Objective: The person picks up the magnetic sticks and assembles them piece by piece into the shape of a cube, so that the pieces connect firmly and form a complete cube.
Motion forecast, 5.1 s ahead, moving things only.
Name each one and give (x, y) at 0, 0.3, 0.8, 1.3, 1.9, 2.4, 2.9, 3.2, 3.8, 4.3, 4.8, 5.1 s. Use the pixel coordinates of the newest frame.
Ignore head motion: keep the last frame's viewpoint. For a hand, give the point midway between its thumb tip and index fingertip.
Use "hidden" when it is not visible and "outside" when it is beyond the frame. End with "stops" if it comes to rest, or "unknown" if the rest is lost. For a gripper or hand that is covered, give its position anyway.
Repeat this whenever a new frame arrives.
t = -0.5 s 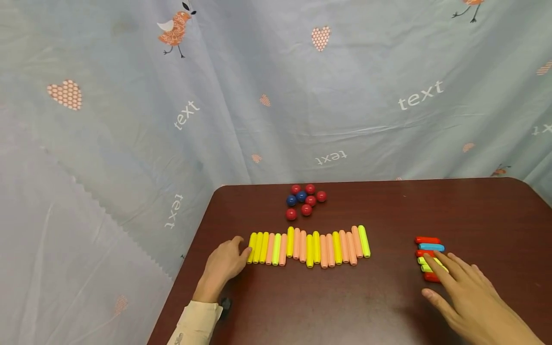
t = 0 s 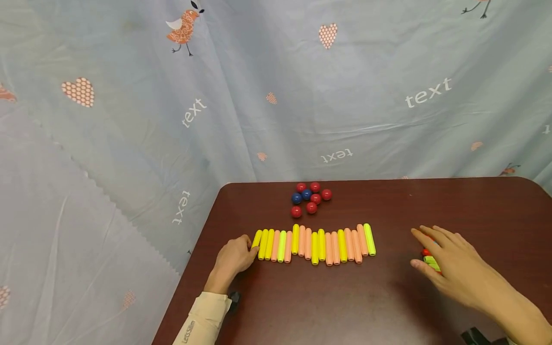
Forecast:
yellow magnetic stick: (256, 242) (255, 242) (255, 243) (255, 243) (254, 243) (249, 243) (267, 256) (283, 272) (298, 284) (307, 305) (309, 318) (310, 320)
red magnetic ball: (327, 195) (327, 195) (327, 195) (325, 195) (323, 196) (324, 195) (321, 222) (312, 244) (305, 261) (306, 272) (308, 287) (307, 287)
left hand: (242, 247) (242, 247) (242, 248) (242, 248) (242, 249) (237, 254) (253, 268) (268, 284) (283, 294) (292, 276) (299, 279) (300, 278)
right hand: (396, 246) (369, 221) (328, 195) (314, 195) (310, 197) (312, 197) (308, 224) (299, 246) (291, 262) (291, 272) (293, 284) (297, 284)

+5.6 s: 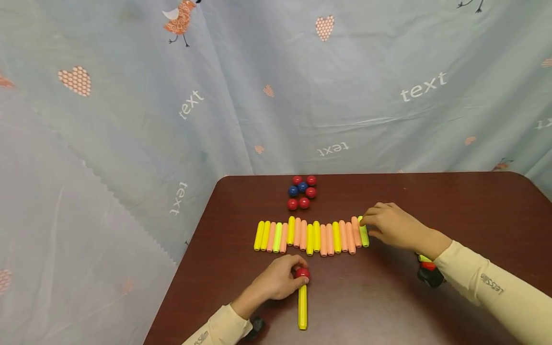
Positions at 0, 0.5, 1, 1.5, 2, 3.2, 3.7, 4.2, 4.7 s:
lime green magnetic stick: (364, 233) (366, 233) (378, 246) (351, 266) (322, 276) (323, 277) (319, 278) (315, 278) (314, 278)
right hand: (352, 231) (356, 233) (364, 245) (341, 266) (315, 276) (317, 255) (301, 212) (291, 202) (289, 205)

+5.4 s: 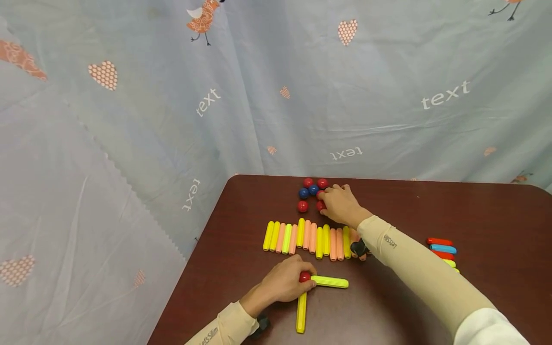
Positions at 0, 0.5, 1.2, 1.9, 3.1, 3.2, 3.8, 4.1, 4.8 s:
yellow magnetic stick: (301, 310) (307, 307) (317, 317) (321, 318) outside outside outside stops
red magnetic ball: (304, 278) (309, 275) (316, 282) (320, 283) outside outside outside stops
lime green magnetic stick: (330, 282) (330, 278) (331, 278) (332, 278) (325, 310) (324, 311) (320, 312) stops
red magnetic ball: (321, 205) (358, 236) (361, 277) (359, 280) (332, 279) (329, 281) (321, 281) (319, 281) (316, 280)
peach magnetic stick: (363, 253) (363, 253) (363, 253) (363, 253) (363, 253) (363, 253) (380, 247) (378, 244) (388, 251)
left hand: (304, 280) (304, 277) (305, 276) (306, 278) (318, 277) (320, 275) (314, 279) (311, 279) (309, 279)
right hand: (308, 205) (345, 237) (346, 274) (344, 278) (323, 276) (321, 277) (355, 239) (359, 235) (368, 239)

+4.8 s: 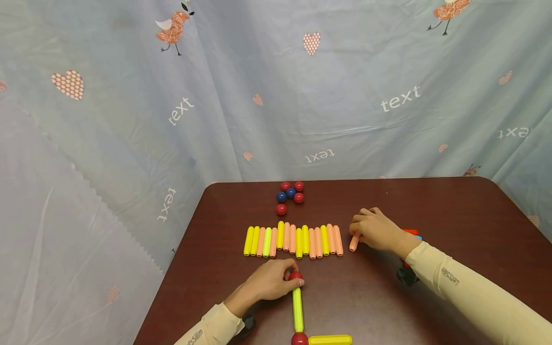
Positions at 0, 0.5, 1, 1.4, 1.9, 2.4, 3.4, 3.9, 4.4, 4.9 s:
lime green magnetic stick: (298, 310) (298, 308) (297, 308) (298, 309) (296, 307) (294, 308) (289, 307) (286, 308) stops
red magnetic ball: (296, 279) (296, 279) (295, 277) (294, 276) (294, 276) (295, 276) (292, 274) (287, 276) stops
peach magnetic stick: (354, 241) (357, 241) (329, 253) (313, 270) (314, 272) (315, 274) (314, 277) (310, 277) stops
right hand: (344, 236) (347, 240) (323, 251) (307, 267) (306, 271) (308, 274) (300, 256) (289, 204) (287, 196) (286, 199)

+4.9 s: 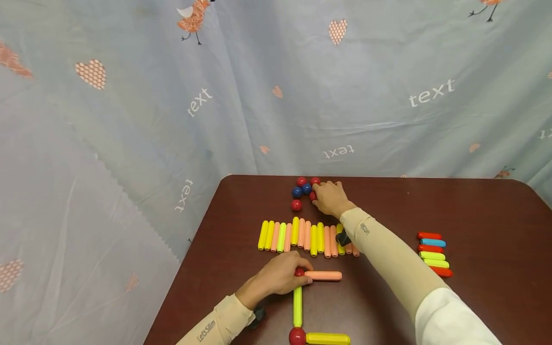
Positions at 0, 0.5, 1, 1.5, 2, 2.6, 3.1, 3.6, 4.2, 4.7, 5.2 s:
yellow magnetic stick: (328, 338) (328, 338) (328, 338) (328, 338) (328, 338) outside (362, 344) (359, 342) (354, 334) (364, 329) (369, 324)
red magnetic ball: (298, 336) (298, 336) (298, 336) (298, 336) (298, 336) outside hidden hidden outside outside outside
lime green magnetic stick: (298, 306) (299, 305) (300, 304) (300, 304) (301, 304) (306, 314) (313, 335) (311, 335) (314, 338) outside outside
red magnetic ball: (300, 273) (301, 273) (303, 271) (304, 272) (304, 271) (303, 277) (296, 309) (293, 312) (289, 318) (296, 341) outside
peach magnetic stick: (323, 275) (324, 275) (327, 274) (328, 274) (328, 275) (329, 278) (316, 292) (309, 296) (301, 294) (301, 308) (306, 312)
red magnetic ball: (313, 196) (324, 194) (350, 249) (358, 276) (356, 277) (353, 273) (337, 274) (331, 271) (317, 265) (307, 274) (309, 277)
left hand: (300, 277) (301, 276) (303, 275) (304, 275) (304, 275) (307, 275) (316, 273) (322, 272) (311, 267) (300, 275) (302, 278)
right hand: (301, 195) (311, 196) (336, 249) (344, 275) (341, 276) (338, 273) (326, 271) (329, 274) (343, 326) (346, 314) (346, 249)

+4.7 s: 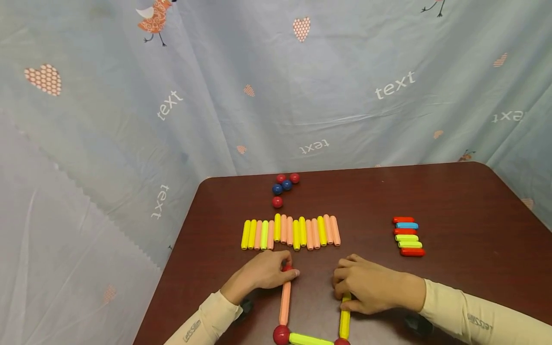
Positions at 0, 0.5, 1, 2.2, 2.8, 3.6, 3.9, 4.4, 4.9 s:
peach magnetic stick: (336, 230) (336, 230) (335, 230) (325, 256) (313, 278) (312, 276) (311, 276) (308, 276) (307, 275)
right hand: (327, 303) (325, 240) (322, 231) (319, 258) (306, 279) (303, 257) (295, 231) (272, 204) (264, 200)

